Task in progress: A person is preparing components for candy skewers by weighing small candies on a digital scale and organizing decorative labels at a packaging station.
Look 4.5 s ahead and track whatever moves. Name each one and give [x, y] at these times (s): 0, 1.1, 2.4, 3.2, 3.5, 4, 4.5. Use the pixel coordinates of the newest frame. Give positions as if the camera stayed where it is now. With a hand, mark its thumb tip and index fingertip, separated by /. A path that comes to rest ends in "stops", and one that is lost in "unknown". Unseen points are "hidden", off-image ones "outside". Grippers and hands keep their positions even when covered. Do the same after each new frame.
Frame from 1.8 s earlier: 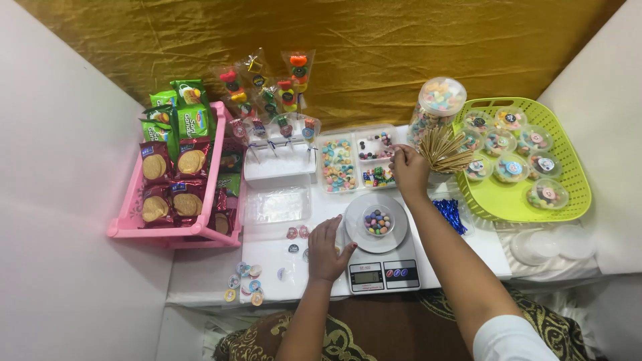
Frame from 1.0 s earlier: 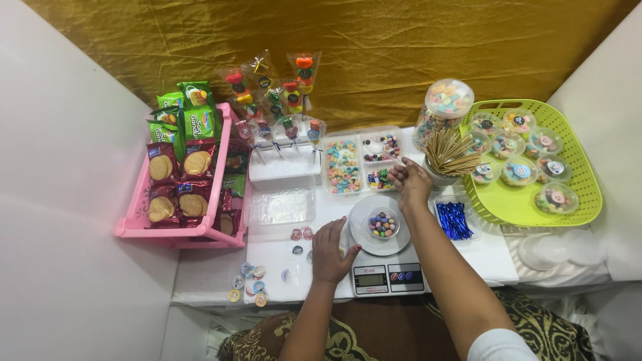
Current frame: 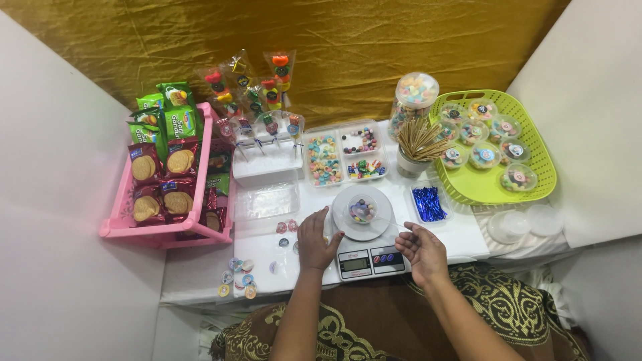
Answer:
clear plastic spoon: [386, 221] [393, 204] [365, 151] [365, 151] [366, 150] [373, 151] [397, 190]
right hand: [415, 228]/[406, 225] [421, 217]/[413, 212] [382, 154]/[377, 149] [379, 150]/[375, 145] [379, 151]/[375, 147] [390, 155]/[383, 151] [431, 190]/[422, 189]

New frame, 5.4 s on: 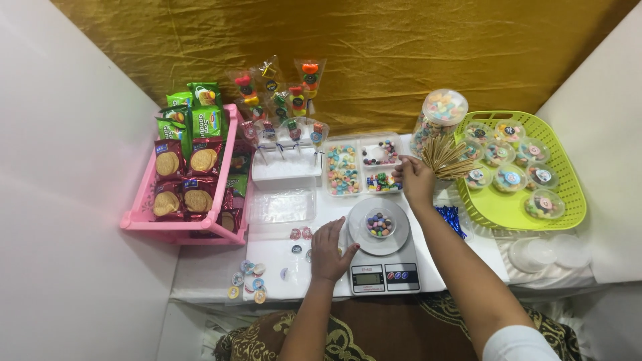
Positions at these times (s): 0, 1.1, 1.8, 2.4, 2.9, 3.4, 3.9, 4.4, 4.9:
clear plastic spoon: [389, 162] [410, 196] [405, 214] [387, 159] [385, 166] [406, 195] [408, 229] [406, 219] [409, 222]
right hand: [405, 160]/[400, 158] [438, 197]/[429, 195] [429, 217]/[420, 215] [397, 156]/[394, 154] [401, 166]/[395, 162] [437, 197]/[429, 195] [432, 231]/[424, 228] [431, 224]/[422, 221] [435, 226]/[426, 224]

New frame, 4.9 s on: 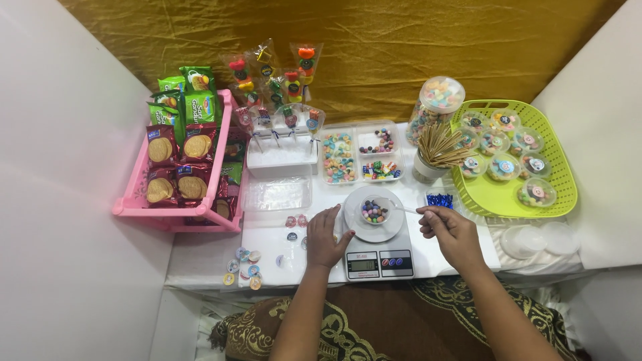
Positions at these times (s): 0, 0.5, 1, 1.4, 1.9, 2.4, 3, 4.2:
clear plastic spoon: [403, 210] [401, 216] [399, 213] [388, 153] [382, 140] [383, 149] [381, 153] [406, 199]
right hand: [429, 213]/[420, 212] [422, 219]/[417, 219] [423, 215]/[415, 215] [401, 153]/[395, 152] [387, 141]/[384, 141] [394, 152]/[389, 148] [397, 156]/[392, 152] [438, 209]/[428, 204]

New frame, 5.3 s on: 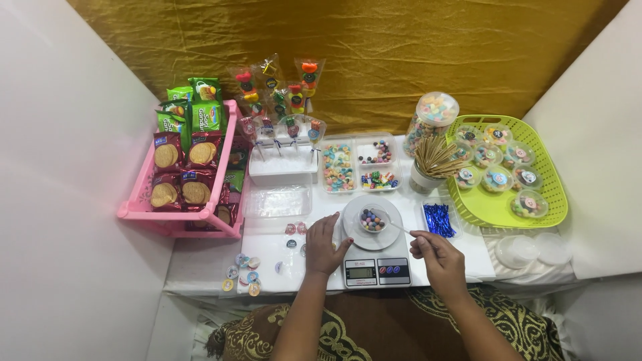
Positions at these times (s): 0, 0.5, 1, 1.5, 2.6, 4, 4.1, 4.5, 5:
clear plastic spoon: [397, 228] [393, 199] [381, 171] hidden hidden hidden hidden hidden hidden
clear round cup lid: hidden hidden [337, 227] [337, 227] [335, 224] [371, 218] stops
left hand: [351, 238]/[337, 215] [352, 238]/[335, 212] [349, 242]/[327, 210] [324, 248]/[308, 217] [322, 228]/[314, 233] [372, 232]/[371, 225] [373, 233]/[373, 226] [377, 235]/[363, 207] [373, 233]/[363, 207]
right hand: [421, 240]/[413, 234] [414, 210]/[406, 205] [389, 188]/[390, 170] [344, 273]/[332, 267] [382, 238]/[384, 208] [394, 211]/[386, 208] [390, 213]/[386, 208] [382, 223]/[381, 213] [382, 218]/[382, 212]

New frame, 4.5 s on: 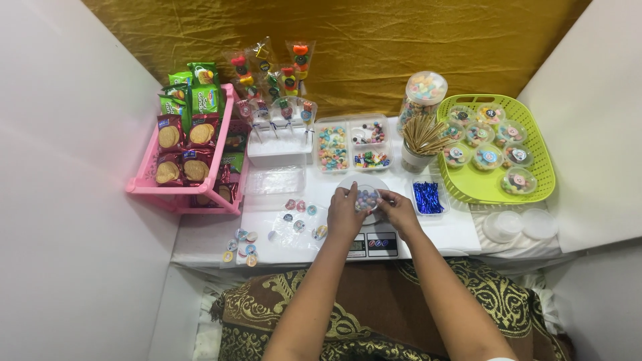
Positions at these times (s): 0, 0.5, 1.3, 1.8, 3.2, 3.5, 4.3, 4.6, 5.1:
left hand: [368, 212]/[355, 186] [365, 210]/[356, 186] [364, 208]/[355, 185] [363, 209]/[356, 186] [338, 234]/[330, 212] stops
right hand: [373, 201]/[373, 192] [375, 197]/[375, 192] [375, 193]/[375, 191] [375, 194]/[375, 192] [379, 243]/[394, 216] [377, 246]/[391, 215] [375, 239]/[398, 209] [370, 244]/[394, 210] [379, 237]/[402, 208]

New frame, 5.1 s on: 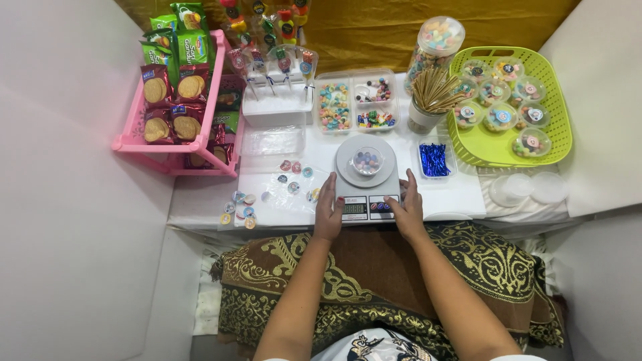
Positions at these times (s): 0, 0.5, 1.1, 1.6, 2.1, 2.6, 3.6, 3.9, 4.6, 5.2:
left hand: [341, 197]/[334, 174] [293, 184]/[296, 171] [301, 183]/[307, 172] [312, 185]/[312, 175] [316, 182]/[317, 171] [310, 197]/[307, 189] [316, 184]/[314, 173] [318, 188]/[314, 179] [320, 195]/[314, 180] [322, 201]/[314, 178]
right hand: [384, 198]/[409, 169] [377, 206]/[401, 170] [386, 205]/[404, 171] [375, 208]/[400, 171] [376, 208]/[400, 171] [382, 208]/[400, 173] [386, 203]/[403, 178] [384, 204]/[401, 178] [365, 205]/[363, 195] [322, 190]/[320, 184]

